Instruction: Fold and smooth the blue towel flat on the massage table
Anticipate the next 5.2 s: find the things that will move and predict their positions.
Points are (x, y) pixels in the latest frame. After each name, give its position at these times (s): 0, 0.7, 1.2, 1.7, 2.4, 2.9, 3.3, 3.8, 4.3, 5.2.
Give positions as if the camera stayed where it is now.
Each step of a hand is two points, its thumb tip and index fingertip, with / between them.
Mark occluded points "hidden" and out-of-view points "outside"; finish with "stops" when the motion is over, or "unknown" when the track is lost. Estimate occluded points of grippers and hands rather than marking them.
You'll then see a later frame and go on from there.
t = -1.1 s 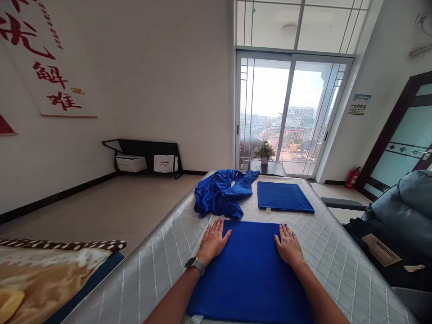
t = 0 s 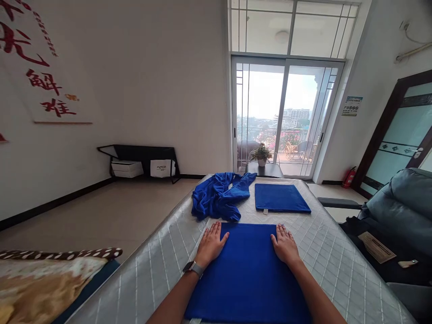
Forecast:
left hand: (227, 234)/(221, 223) (284, 262)/(281, 241) (264, 238)/(258, 227) (233, 235)/(224, 225) (233, 236)/(225, 225) (233, 236)/(225, 225) (233, 234)/(224, 225) (282, 239)/(278, 231) (242, 236)/(237, 226) (238, 236)/(233, 225)

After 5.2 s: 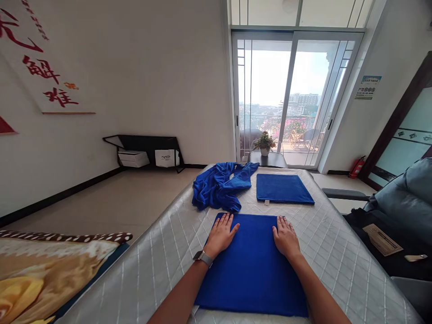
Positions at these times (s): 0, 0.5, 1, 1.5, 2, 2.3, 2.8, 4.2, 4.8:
left hand: (237, 227)/(233, 216) (234, 226)/(232, 214) (234, 226)/(231, 215) (233, 225)/(227, 214) (260, 241)/(259, 226) (285, 236)/(282, 222) (243, 226)/(238, 215) (270, 242)/(267, 226) (237, 233)/(233, 221)

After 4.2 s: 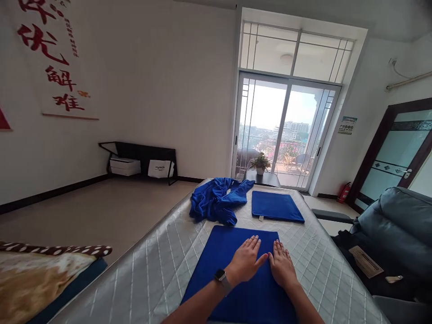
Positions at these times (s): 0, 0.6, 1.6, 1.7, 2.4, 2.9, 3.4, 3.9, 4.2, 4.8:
left hand: (264, 254)/(261, 239) (233, 245)/(228, 234) (219, 248)/(215, 235) (220, 247)/(215, 235) (267, 268)/(264, 250) (220, 264)/(216, 247) (221, 263)/(215, 247) (241, 283)/(237, 258) (283, 300)/(280, 271) (216, 297)/(214, 268)
right hand: (271, 257)/(273, 244) (271, 255)/(274, 244) (269, 267)/(274, 254) (270, 267)/(274, 254) (271, 269)/(273, 254) (270, 268)/(274, 254) (269, 278)/(273, 262) (268, 290)/(274, 271) (273, 298)/(272, 275) unknown

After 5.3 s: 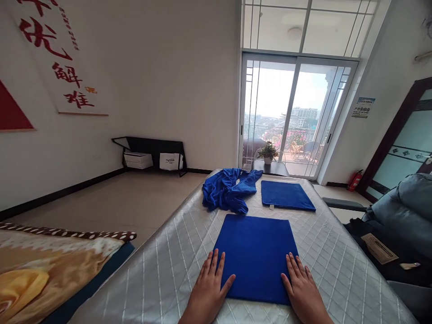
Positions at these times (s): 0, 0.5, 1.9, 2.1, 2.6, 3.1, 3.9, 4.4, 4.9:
left hand: (233, 277)/(224, 253) (232, 276)/(223, 254) (241, 233)/(234, 222) (241, 233)/(233, 222) (241, 233)/(234, 222) (241, 235)/(234, 223) (280, 232)/(276, 223) (244, 226)/(238, 217) (237, 224)/(232, 215)
right hand: (283, 277)/(285, 259) (279, 247)/(282, 234) (281, 246)/(284, 234) (280, 244)/(283, 232) (278, 229)/(282, 221) stops

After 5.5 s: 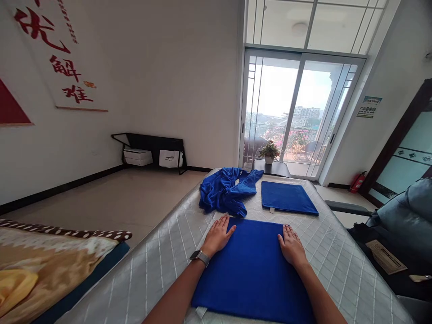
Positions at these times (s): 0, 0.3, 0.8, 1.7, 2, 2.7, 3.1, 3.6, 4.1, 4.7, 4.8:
left hand: (234, 228)/(229, 217) (234, 228)/(230, 217) (236, 226)/(230, 217) (262, 234)/(257, 223) (242, 230)/(236, 220) (240, 230)/(233, 219) (240, 230)/(233, 220) (239, 231)/(234, 219) (238, 230)/(234, 219) (285, 251)/(281, 236) (273, 248)/(267, 234)
right hand: (279, 236)/(284, 227) (279, 236)/(284, 226) (279, 235)/(283, 225) (279, 234)/(283, 225) (279, 235)/(283, 225) (279, 234)/(283, 225) (279, 237)/(284, 227) (279, 247)/(285, 236) stops

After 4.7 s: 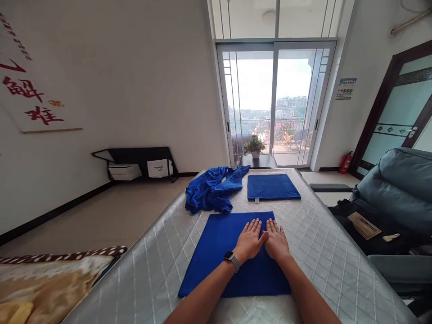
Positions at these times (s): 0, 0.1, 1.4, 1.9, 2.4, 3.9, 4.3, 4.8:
left hand: (266, 235)/(263, 222) (255, 234)/(251, 222) (222, 232)/(216, 222) (222, 233)/(216, 222) (263, 249)/(258, 231) (218, 249)/(214, 233) (217, 249)/(214, 234) (257, 273)/(259, 248)
right hand: (265, 234)/(267, 222) (264, 232)/(267, 221) (265, 236)/(269, 224) (263, 242)/(269, 229) (265, 244)/(268, 230) (264, 249)/(270, 234) (264, 254)/(270, 238) (264, 256)/(268, 240)

